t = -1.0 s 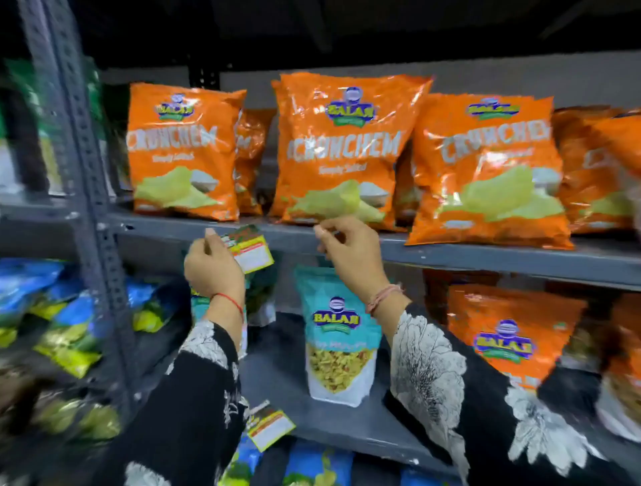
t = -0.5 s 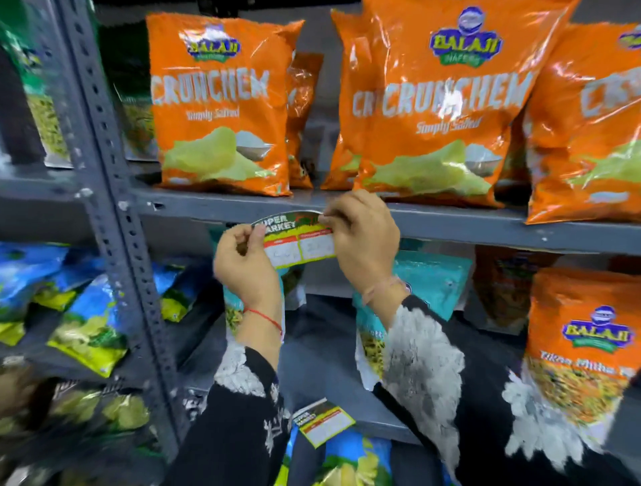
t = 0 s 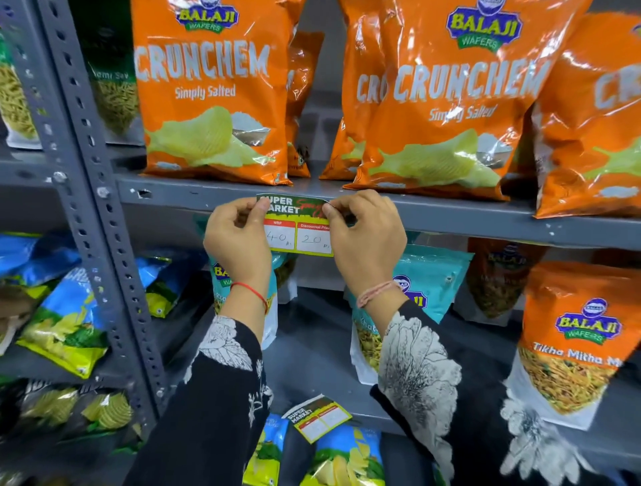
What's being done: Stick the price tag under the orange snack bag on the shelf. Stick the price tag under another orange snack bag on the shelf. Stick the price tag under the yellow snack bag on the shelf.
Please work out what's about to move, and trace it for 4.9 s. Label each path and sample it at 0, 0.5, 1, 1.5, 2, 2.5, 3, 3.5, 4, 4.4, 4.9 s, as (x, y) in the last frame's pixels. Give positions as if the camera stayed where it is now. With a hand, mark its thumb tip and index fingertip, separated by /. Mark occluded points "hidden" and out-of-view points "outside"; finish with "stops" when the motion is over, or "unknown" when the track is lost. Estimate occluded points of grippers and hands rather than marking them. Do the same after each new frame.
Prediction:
yellow supermarket price tag: (296, 225) (299, 238) stops
left hand: (262, 196)/(257, 200) (259, 246)/(250, 251) outside outside outside outside outside outside outside outside outside
right hand: (327, 203)/(332, 210) (406, 239)/(414, 235) outside outside outside outside outside outside outside outside outside/(537, 471)

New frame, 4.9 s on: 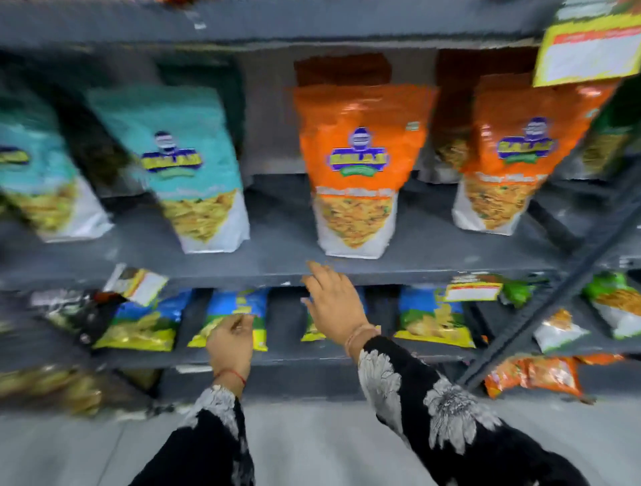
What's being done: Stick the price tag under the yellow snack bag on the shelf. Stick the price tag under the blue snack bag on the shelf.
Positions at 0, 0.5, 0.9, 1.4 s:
yellow supermarket price tag: (135, 284) (84, 279) (62, 288) (79, 282)
left hand: (250, 316)/(248, 322) (107, 297)/(117, 296) (99, 300)/(94, 295) (100, 285)/(95, 281)
right hand: (306, 316)/(309, 292) (135, 270)/(130, 253) (130, 296)/(126, 297) (149, 279)/(166, 269)

